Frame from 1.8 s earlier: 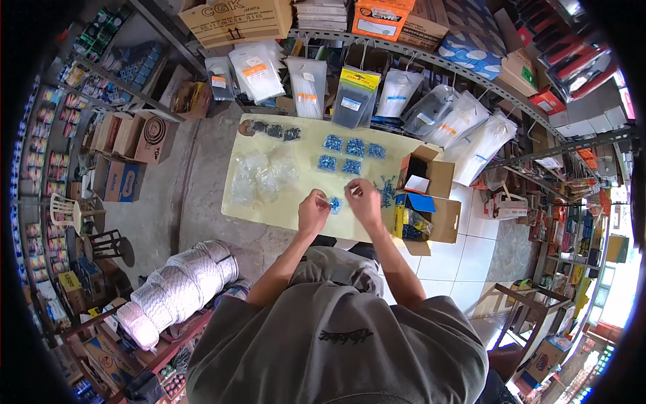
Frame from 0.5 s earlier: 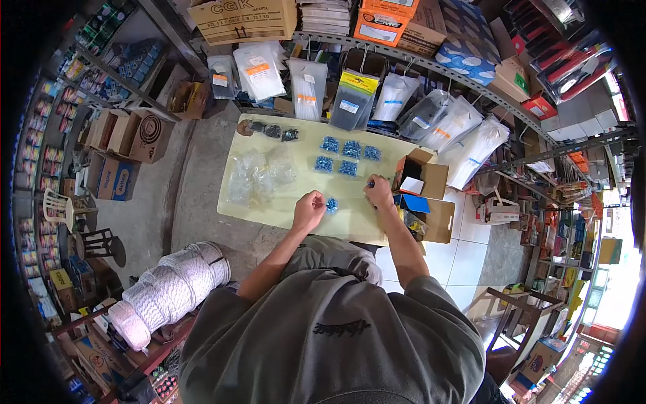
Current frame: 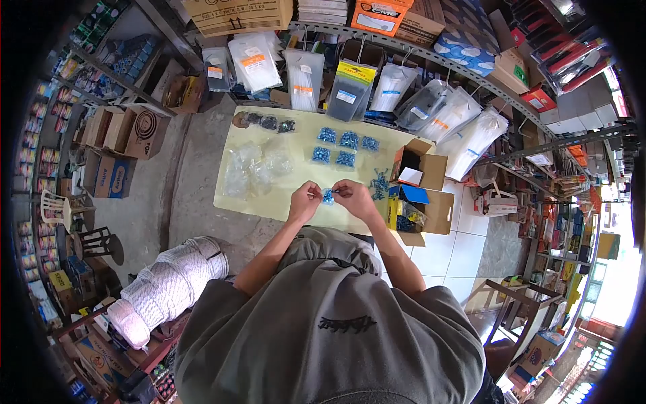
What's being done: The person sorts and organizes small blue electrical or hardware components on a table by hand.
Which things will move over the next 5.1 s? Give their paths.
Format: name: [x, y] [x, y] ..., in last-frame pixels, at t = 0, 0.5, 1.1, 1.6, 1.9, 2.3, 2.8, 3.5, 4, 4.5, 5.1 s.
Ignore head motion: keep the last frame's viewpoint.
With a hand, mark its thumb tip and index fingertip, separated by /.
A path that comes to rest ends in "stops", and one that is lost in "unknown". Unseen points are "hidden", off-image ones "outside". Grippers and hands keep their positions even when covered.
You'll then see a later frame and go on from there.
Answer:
right hand: [334, 195]/[335, 189] [331, 199]/[331, 193] [332, 198]/[336, 189] [373, 202]/[381, 190] [374, 199]/[380, 190] [376, 199]/[379, 193] [373, 199]/[375, 195] [334, 201]/[335, 197] [367, 200]/[367, 189] [375, 198]/[374, 192] [355, 197]/[359, 190]

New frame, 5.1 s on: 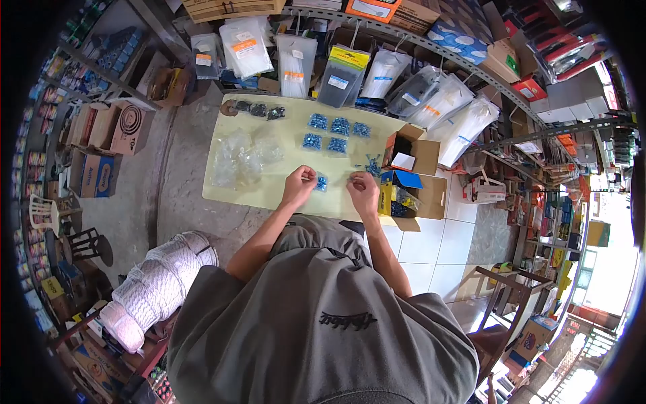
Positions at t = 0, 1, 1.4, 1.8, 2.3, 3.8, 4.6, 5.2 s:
right hand: [349, 183]/[353, 176] [344, 180]/[346, 172] [356, 181]/[356, 177] [327, 185]/[327, 179] [360, 168]/[359, 156] [328, 175]/[329, 168] [341, 180]/[344, 172] [370, 181]/[372, 175]

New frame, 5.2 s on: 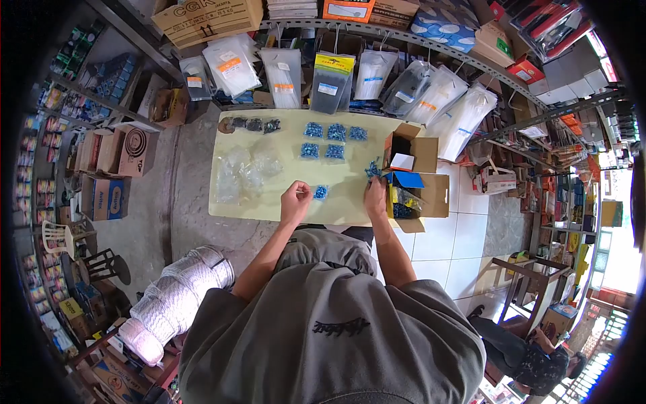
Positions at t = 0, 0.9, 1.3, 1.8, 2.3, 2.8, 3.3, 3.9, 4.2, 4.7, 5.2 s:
right hand: [370, 184]/[372, 178] [369, 190]/[372, 185] [367, 192]/[370, 188] [326, 190]/[325, 187] [322, 192]/[325, 188] [344, 188]/[348, 183] [362, 190]/[362, 188] [328, 193]/[327, 186] [369, 181]/[370, 171] [366, 183]/[368, 179] [366, 185]/[368, 178]

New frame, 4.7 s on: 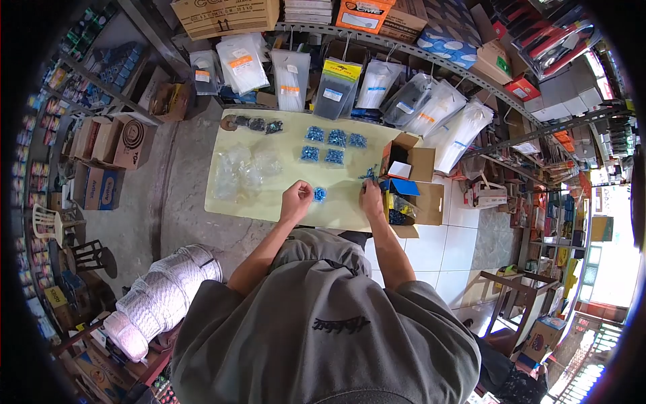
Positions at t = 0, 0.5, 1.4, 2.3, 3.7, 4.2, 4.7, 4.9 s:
clear plastic bag of blue screws: [319, 194] [320, 196] [317, 194] [321, 193] [347, 193] stops
left hand: [312, 193]/[310, 191] [311, 196]/[310, 194] [312, 193]/[310, 190] [317, 190]/[315, 187] [341, 172]/[345, 173] [344, 192]/[348, 185] [335, 190]/[341, 189] [341, 193]/[344, 189]
right hand: [364, 188]/[365, 185] [363, 190]/[366, 184] [321, 195]/[324, 191] [326, 192]/[325, 177] [357, 183]/[354, 182] [358, 193]/[353, 188] [359, 197]/[355, 196] [361, 193]/[357, 193]

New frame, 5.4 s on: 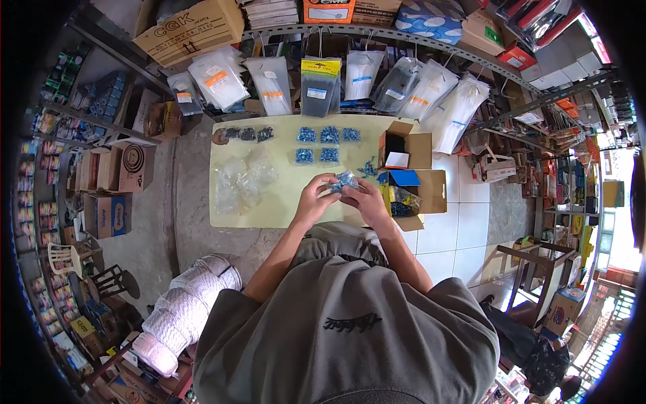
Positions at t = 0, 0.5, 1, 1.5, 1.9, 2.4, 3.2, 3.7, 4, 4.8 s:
clear plastic bag of blue screws: [344, 183] [360, 156] [350, 157] stops
empty clear plastic bag: hidden hidden hidden [254, 173] [249, 186] [248, 191] [329, 194] [322, 200] [334, 216] [344, 210]
left hand: [339, 197]/[337, 180] [342, 173]/[338, 161] [346, 162]/[347, 158] [273, 185]/[268, 168] [253, 190]/[246, 185] [246, 195]/[247, 196] [295, 181]/[302, 196] [280, 190]/[291, 188] [306, 226]/[309, 198] [317, 210]/[316, 204]
right hand: [348, 187]/[345, 181] [359, 160]/[362, 150] [355, 162]/[353, 151] [348, 186]/[346, 171] [329, 212]/[326, 199] [333, 205]/[332, 194] [347, 194]/[352, 192] [347, 201]/[352, 201] [354, 213]/[360, 209] [370, 204]/[376, 198]

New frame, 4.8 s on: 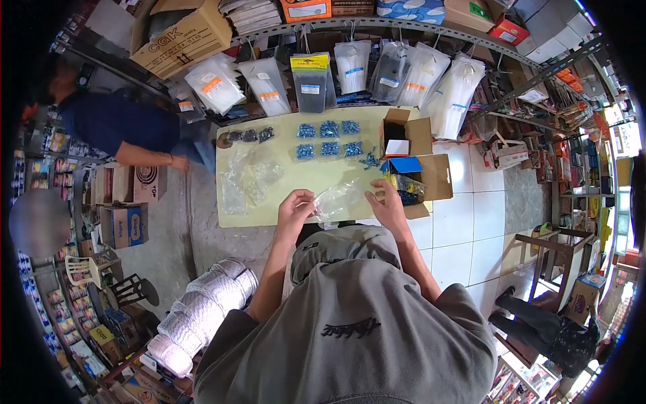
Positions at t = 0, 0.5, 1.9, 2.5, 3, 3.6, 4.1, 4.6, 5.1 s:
empty clear plastic bag: [340, 199] [328, 200] [309, 219] [303, 220] [304, 221] [306, 221] [305, 225] stops
left hand: [313, 201]/[312, 195] [320, 209]/[315, 201] [319, 224]/[309, 199] [314, 223]/[304, 202] unknown
right hand: [368, 192]/[375, 185] [338, 204]/[338, 193] [359, 156]/[368, 143] [365, 168]/[366, 160] [361, 172]/[365, 161] [361, 174]/[364, 162] [362, 173]/[364, 160] [363, 172]/[365, 159] [366, 177]/[366, 166]

